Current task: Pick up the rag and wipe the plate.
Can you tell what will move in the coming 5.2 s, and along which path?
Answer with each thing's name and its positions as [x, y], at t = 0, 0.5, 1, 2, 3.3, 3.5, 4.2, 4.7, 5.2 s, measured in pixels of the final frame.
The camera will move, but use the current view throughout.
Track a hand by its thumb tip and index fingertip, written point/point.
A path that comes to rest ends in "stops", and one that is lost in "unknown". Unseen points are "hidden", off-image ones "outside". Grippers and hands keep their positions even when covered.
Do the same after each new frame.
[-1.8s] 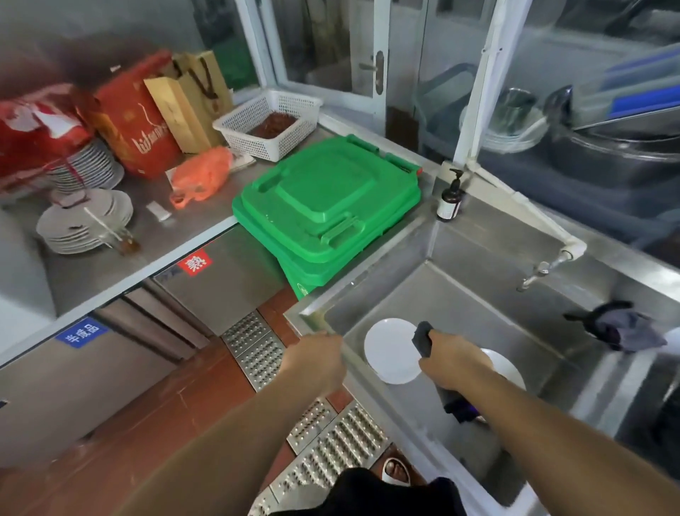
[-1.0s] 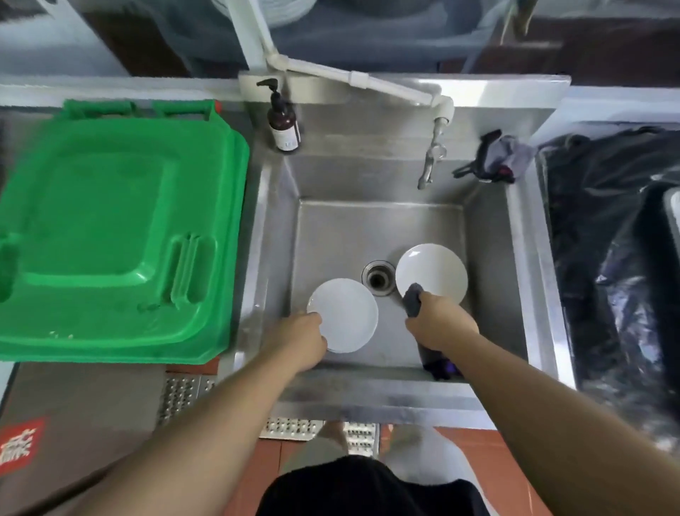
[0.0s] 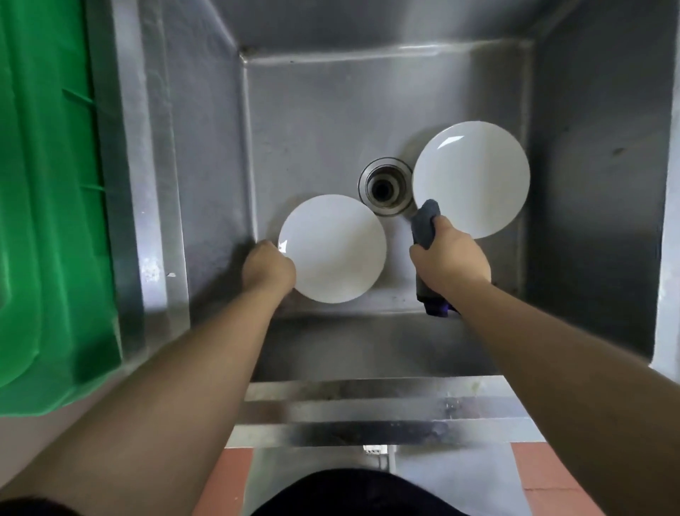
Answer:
round white plate: [333, 248] [331, 249] [322, 252] outside hidden hidden hidden hidden hidden

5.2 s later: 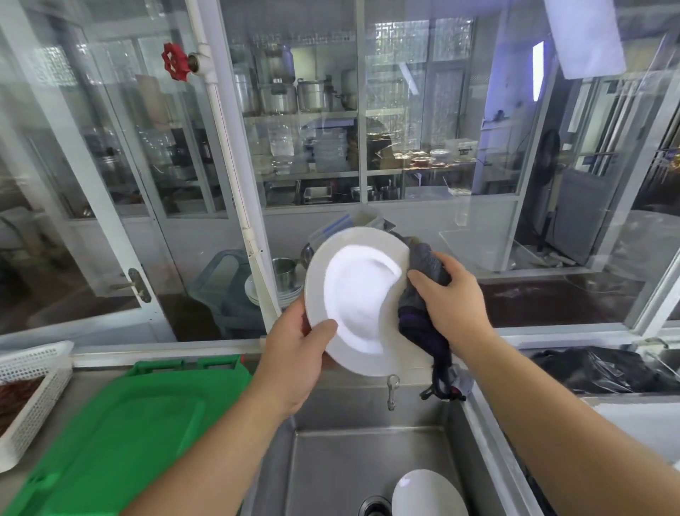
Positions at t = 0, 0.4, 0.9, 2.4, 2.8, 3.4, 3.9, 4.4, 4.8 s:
dark grey and purple rag: [422, 309] [412, 322] [422, 294] [362, 297] [397, 313] [399, 350] [436, 358] [445, 378] [438, 375]
round white plate: [363, 301] [361, 287] [365, 291] [388, 316] [367, 310] [391, 302] [384, 323] [387, 323] [383, 317]
left hand: [334, 321]/[336, 288] [356, 331]/[330, 289] [327, 309]/[334, 279] [351, 337]/[356, 304] [343, 332]/[345, 293] [358, 348]/[379, 289] [344, 360]/[386, 314] [349, 340]/[334, 290] [337, 317]/[347, 315]
right hand: [414, 269]/[423, 251] [413, 287]/[417, 279] [412, 263]/[423, 243] [360, 292]/[354, 270] [396, 290]/[399, 276] [400, 311]/[393, 307] [418, 289]/[391, 304] [432, 320]/[408, 321] [431, 317]/[408, 319]

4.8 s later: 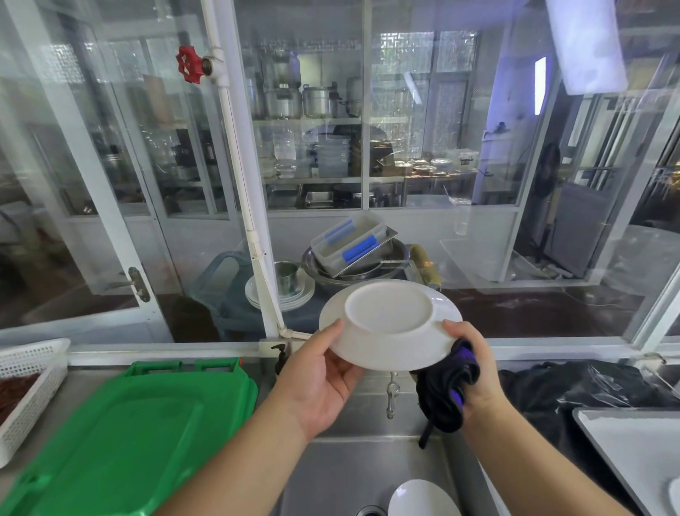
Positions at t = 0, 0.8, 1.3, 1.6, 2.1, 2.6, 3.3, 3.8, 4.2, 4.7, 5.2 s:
dark grey and purple rag: [445, 385] [430, 326] [342, 315] [420, 304] [438, 345] [435, 337] [444, 335] [422, 380] [438, 345] [392, 353] [397, 302]
round white plate: [390, 325] [386, 355] [390, 357] [383, 337] [381, 330] [375, 331] [385, 347] [379, 330] [372, 340] [350, 309] [363, 322]
left hand: [345, 323]/[354, 322] [370, 364]/[372, 337] [377, 369]/[383, 351] [374, 356]/[372, 325] [377, 362]/[374, 325] [358, 326]/[369, 314] [351, 341]/[360, 331] [392, 372]/[387, 350] [342, 334]/[351, 326] [341, 308]/[340, 293] [346, 327]/[351, 310]
right hand: [438, 326]/[415, 327] [421, 299]/[415, 283] [362, 336]/[337, 316] [411, 277]/[401, 275] [423, 297]/[420, 296] [419, 287]/[416, 290] [431, 289]/[431, 282] [418, 330]/[408, 337] [427, 297]/[429, 291] [387, 331]/[388, 328] [387, 290]/[389, 268]

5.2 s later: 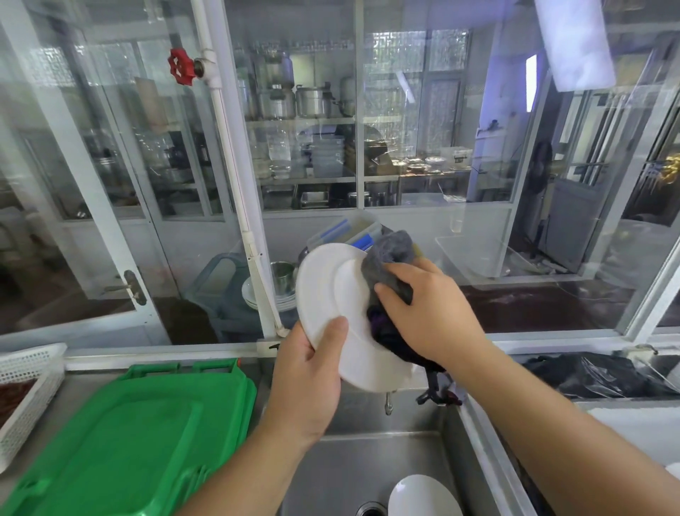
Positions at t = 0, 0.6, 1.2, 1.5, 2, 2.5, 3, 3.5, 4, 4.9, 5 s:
dark grey and purple rag: [391, 298] [364, 300] [398, 335] [415, 342] [413, 333] [389, 371] [424, 374] [427, 413] [409, 440] outside outside
round white plate: [358, 317] [375, 346] [345, 331] [352, 318] [354, 310] [364, 301] [378, 332] [371, 351] [359, 365] outside outside
left hand: [341, 322]/[346, 306] [352, 330]/[359, 321] [332, 339]/[338, 322] [364, 353]/[356, 320] [355, 324]/[353, 308] [364, 348]/[377, 355] [341, 383]/[380, 342] [333, 412]/[367, 363] [292, 353]/[307, 346] [606, 483]/[612, 469] outside
right hand: [381, 286]/[383, 265] [360, 297]/[348, 279] [395, 290]/[391, 307] [403, 306]/[390, 314] [416, 299]/[407, 303] [377, 340]/[362, 356] [414, 329]/[394, 333] [425, 338]/[393, 342] [413, 358]/[387, 359] outside outside

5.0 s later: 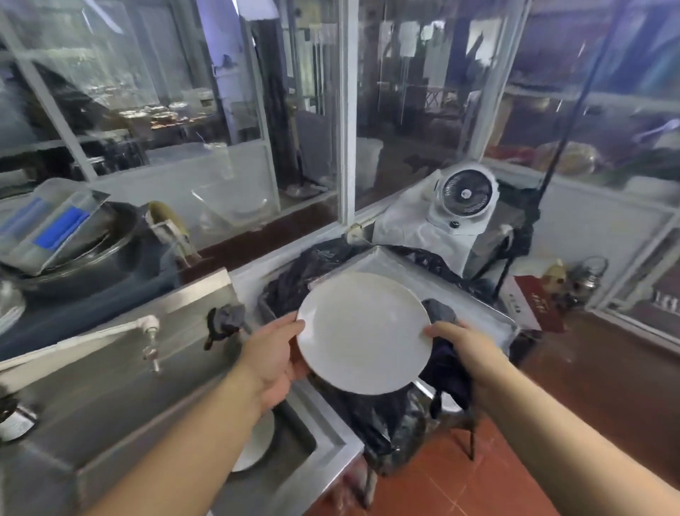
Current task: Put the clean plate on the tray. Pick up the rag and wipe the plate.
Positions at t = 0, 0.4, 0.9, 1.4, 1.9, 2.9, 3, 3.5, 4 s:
dark grey and purple rag: [444, 356] [572, 365] [546, 312] [469, 294] [429, 284] [417, 289] [417, 288] [433, 276] [402, 288]
round white plate: [364, 333] [489, 331] [482, 294] [427, 294] [400, 293] [390, 299] stops
left hand: [303, 324]/[313, 314] [434, 318]/[438, 311] [442, 291]/[446, 284] [396, 301]/[401, 294] [375, 308]/[378, 300] [367, 315]/[375, 319] [367, 315]/[376, 319] [376, 309]/[380, 308] [364, 345]/[346, 344]
right hand: [421, 335]/[425, 330] [552, 341]/[550, 333] [531, 299]/[535, 289] [460, 288]/[461, 280] [422, 283]/[423, 277] [413, 288]/[408, 283] [412, 287]/[408, 283] [423, 275]/[422, 270] [387, 292]/[397, 286]

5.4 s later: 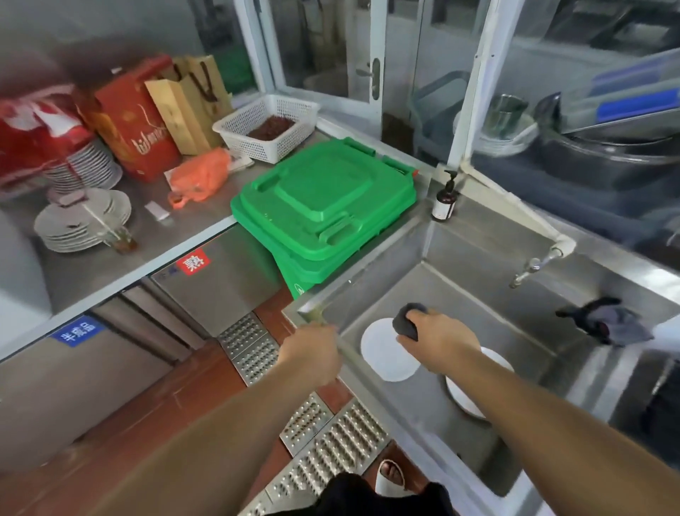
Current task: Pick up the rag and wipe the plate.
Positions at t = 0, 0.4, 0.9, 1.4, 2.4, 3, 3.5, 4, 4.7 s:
dark grey and purple rag: [410, 322] [451, 320] [450, 342] [431, 368] [430, 379] [432, 377] [442, 370] [500, 316] [507, 191]
round white plate: [390, 349] [390, 349] [390, 349] [390, 349] [390, 350] [388, 341] [392, 308] [460, 254] [532, 167]
left hand: [340, 349]/[331, 332] [373, 319]/[372, 312] [379, 314]/[382, 310] [369, 324]/[375, 322] [367, 327]/[367, 330] [371, 322]/[374, 319] [375, 294]/[381, 285] [424, 253]/[436, 236] [473, 181]/[500, 149]
right hand: [400, 332]/[413, 326] [441, 323]/[454, 325] [443, 340]/[446, 344] [426, 365]/[432, 371] [428, 371]/[431, 379] [431, 366]/[435, 371] [454, 344]/[451, 352] [514, 291]/[517, 287] [492, 195]/[509, 180]

